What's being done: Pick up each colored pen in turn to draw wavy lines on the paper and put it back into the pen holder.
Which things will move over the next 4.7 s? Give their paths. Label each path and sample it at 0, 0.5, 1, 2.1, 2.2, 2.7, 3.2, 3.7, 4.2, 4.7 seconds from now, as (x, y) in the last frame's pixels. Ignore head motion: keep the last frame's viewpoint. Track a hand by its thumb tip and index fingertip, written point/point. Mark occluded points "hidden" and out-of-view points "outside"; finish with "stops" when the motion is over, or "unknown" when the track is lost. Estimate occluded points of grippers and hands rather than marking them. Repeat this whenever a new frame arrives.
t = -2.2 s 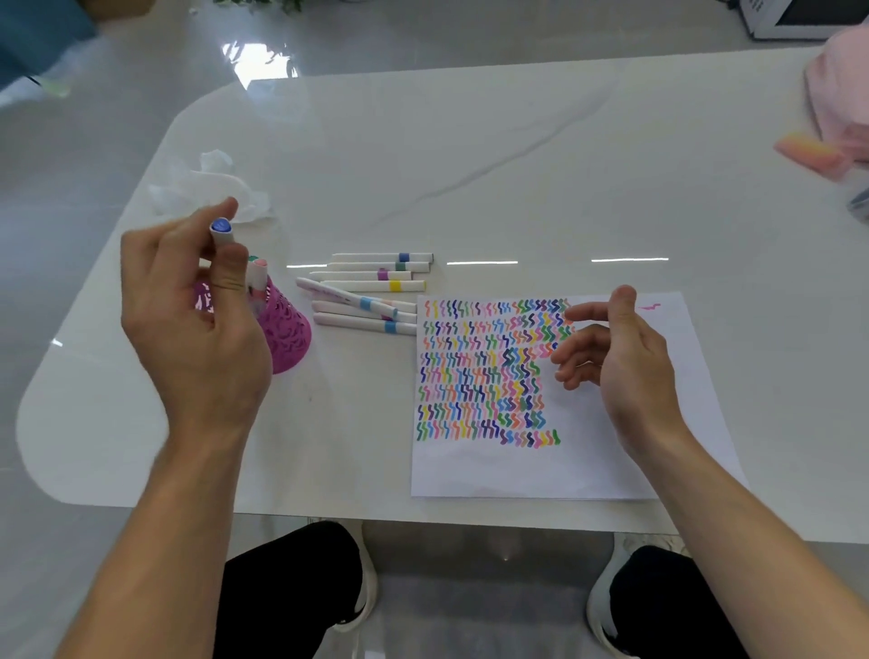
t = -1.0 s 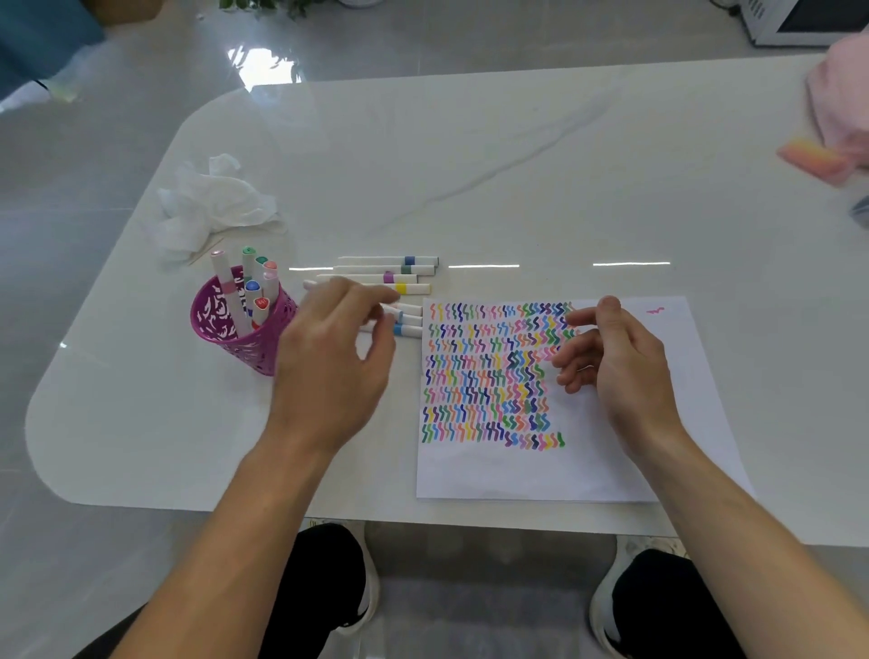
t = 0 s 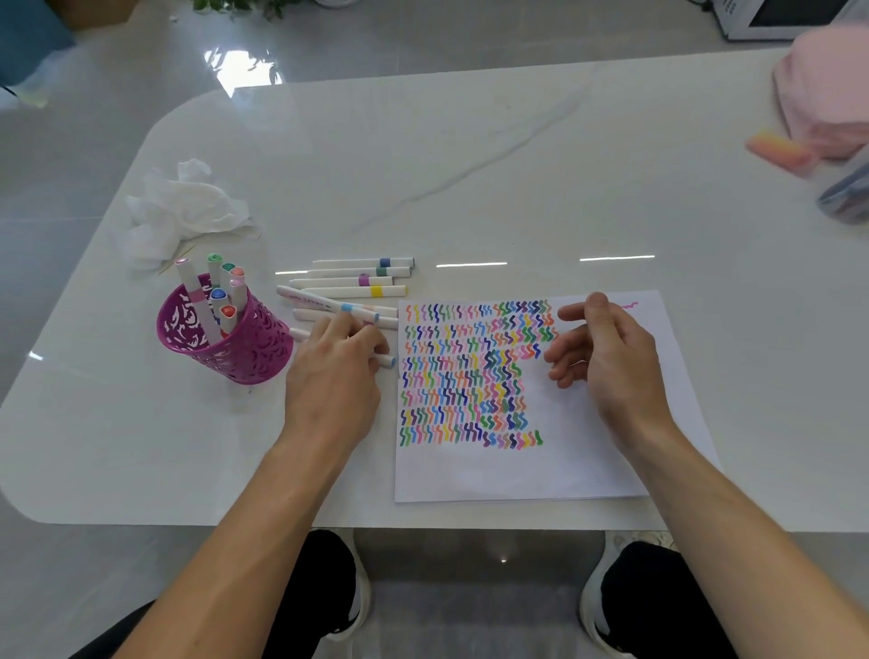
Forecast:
white marker with sky blue band: (342, 348) (403, 300) (510, 337) (567, 391) (569, 380) (588, 313) (604, 363) (597, 366) stops
left hand: (379, 354)/(381, 346) (405, 306)/(410, 286) (482, 324)/(475, 304) (518, 359)/(530, 365) (518, 350)/(532, 363) (503, 364)/(505, 357) (500, 377)/(500, 365) stops
right hand: (600, 293)/(560, 317) (585, 300)/(551, 324) (523, 329)/(515, 340) (523, 375)/(520, 372) (524, 370)/(529, 363) (584, 334)/(570, 308) (571, 348)/(589, 354) (562, 350)/(583, 360) (562, 354)/(589, 365) (568, 359)/(588, 364)

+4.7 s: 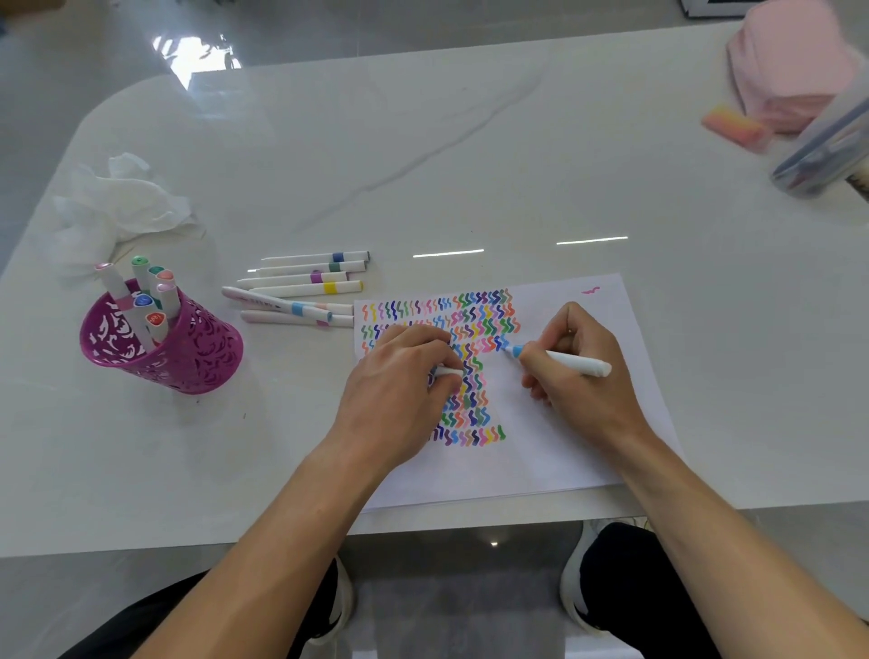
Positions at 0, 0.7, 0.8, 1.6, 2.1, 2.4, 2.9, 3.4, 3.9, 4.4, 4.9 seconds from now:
white marker with sky blue band: (559, 359) (558, 309) (555, 312) (525, 320) (439, 305) (329, 301) (110, 289) (141, 291) (169, 311) stops
left hand: (458, 372)/(457, 357) (459, 337)/(465, 322) (457, 338)/(464, 325) (464, 344)/(477, 325) (411, 302)/(407, 306) (314, 272)/(307, 272) (53, 269)/(53, 228) (134, 281)/(138, 268) (193, 322)/(127, 274) (260, 312)/(248, 267) (304, 353)/(324, 295)
right hand: (526, 349)/(546, 353) (534, 305)/(520, 307) (530, 307)/(524, 309) (505, 318)/(501, 327) (500, 301)/(500, 319) (516, 323)/(508, 319) (506, 326)/(499, 321) (507, 326)/(500, 322) (506, 326)/(499, 321) (507, 327)/(500, 323) (514, 334)/(506, 319)

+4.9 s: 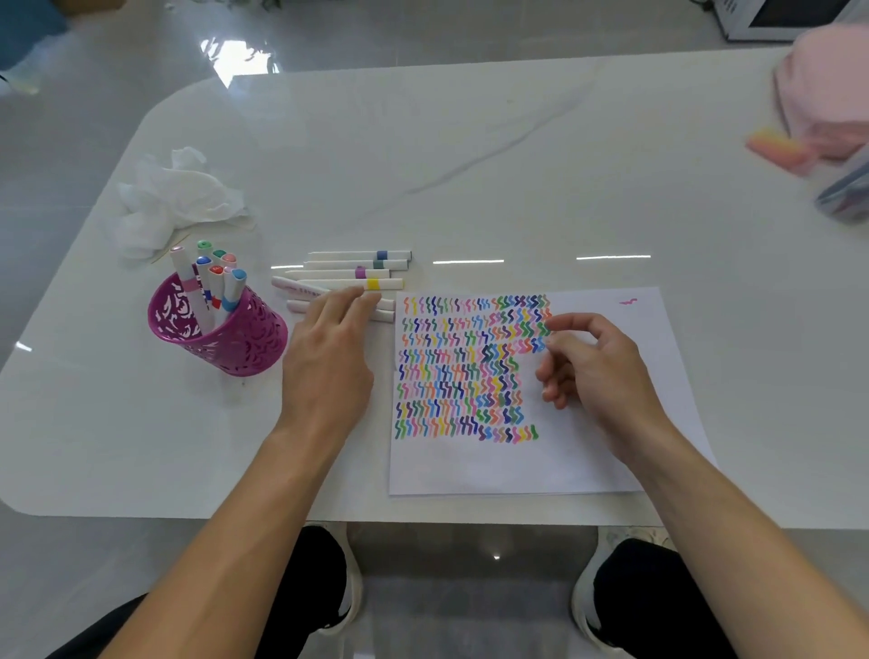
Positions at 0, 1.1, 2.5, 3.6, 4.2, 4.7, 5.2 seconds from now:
white marker with light blue band: (320, 292) (467, 301) (531, 389) (609, 358) (601, 366) (602, 369) (624, 354)
left hand: (348, 344)/(370, 290) (443, 305)/(452, 280) (496, 369)/(499, 387) (486, 377)/(483, 364) (487, 376)/(481, 367) (489, 377)/(481, 368) (486, 370)/(483, 364)
right hand: (552, 339)/(545, 324) (524, 335)/(533, 301) (503, 385)/(502, 390) (577, 340)/(580, 329) (565, 347)/(584, 356) (563, 354)/(585, 365) (588, 339)/(599, 341)

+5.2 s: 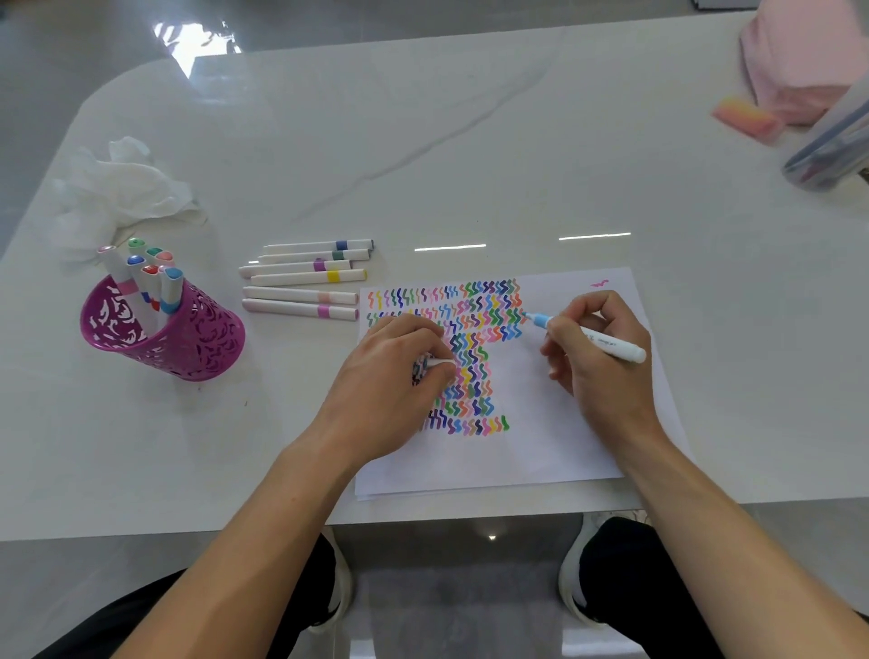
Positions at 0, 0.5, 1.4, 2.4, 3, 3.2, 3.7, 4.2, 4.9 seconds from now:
white marker with light blue band: (588, 337) (555, 312) (524, 321) (499, 313) (162, 241) (56, 243) (128, 300) (145, 304) (146, 308)
left hand: (451, 361)/(449, 354) (445, 339)/(444, 321) (455, 332)/(464, 328) (448, 316)/(455, 321) (100, 190)/(111, 175) outside (127, 297)/(124, 274) (147, 304)/(129, 273) (316, 324)/(322, 301)
right hand: (554, 323)/(564, 325) (531, 311)/(512, 300) (513, 311)/(502, 313) (499, 306)/(490, 309) (549, 301)/(565, 279) (543, 302)/(558, 279) (539, 299)/(550, 279) (540, 298)/(551, 275) (548, 298)/(561, 279)

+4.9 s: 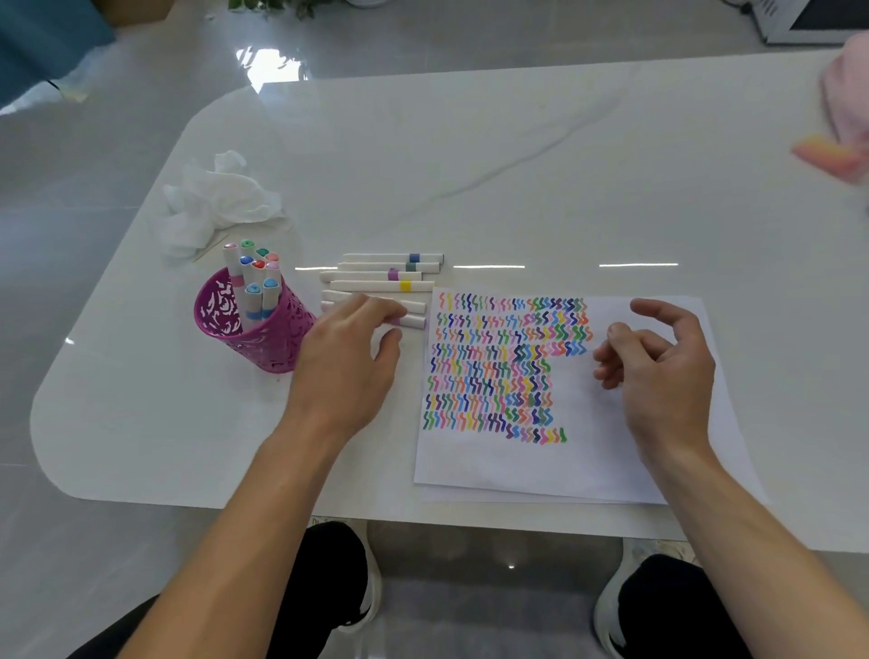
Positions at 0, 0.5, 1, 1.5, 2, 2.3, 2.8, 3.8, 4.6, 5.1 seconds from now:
white marker with pink band: (375, 314) (374, 329) (448, 289) (578, 420) (599, 449) (607, 426) (608, 350) (612, 381) (615, 386) (659, 355)
left hand: (394, 329)/(400, 308) (416, 343)/(416, 332) (453, 291)/(470, 253) (543, 398)/(541, 398) (559, 409)/(546, 455) (556, 390)/(555, 431) (532, 392)/(524, 395) (539, 394)/(531, 390) (544, 394)/(532, 385) (545, 384)/(535, 378)
right hand: (619, 322)/(633, 304) (623, 325)/(634, 306) (576, 334)/(572, 324) (542, 418)/(535, 395) (562, 436)/(570, 436) (569, 418)/(567, 413) (607, 363)/(586, 336) (573, 365)/(601, 377) (574, 374)/(603, 384) (608, 337)/(615, 332)

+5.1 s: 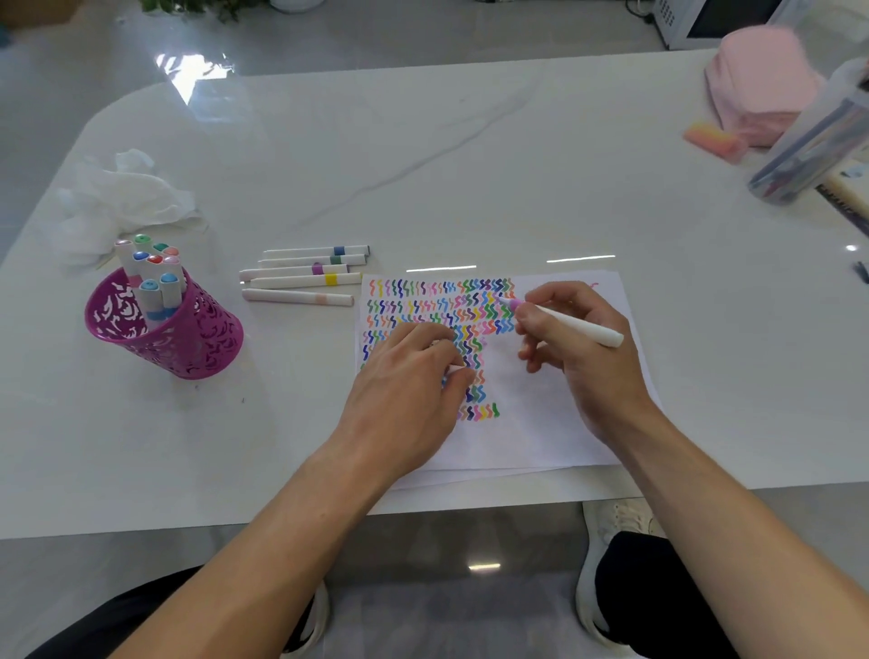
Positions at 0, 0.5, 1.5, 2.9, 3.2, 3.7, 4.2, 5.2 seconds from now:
white marker with pink band: (568, 322) (569, 293) (525, 300) (140, 291) (58, 294) (142, 307) stops
white marker with peach band: (297, 298) (297, 298) (297, 298) (297, 298) (297, 298) (297, 298) (297, 298) (298, 318)
left hand: (469, 362)/(461, 359) (434, 298)/(443, 293) (466, 327)/(474, 311) (68, 239)/(92, 218) outside (144, 293)/(148, 277) (195, 305)/(160, 242) (339, 320)/(346, 311)
right hand: (520, 308)/(528, 304) (537, 285)/(525, 279) (523, 271)/(492, 300) (483, 344)/(487, 353) (482, 341)/(486, 350) (478, 345)/(482, 353) (476, 345)/(481, 351) (492, 344)/(498, 342)

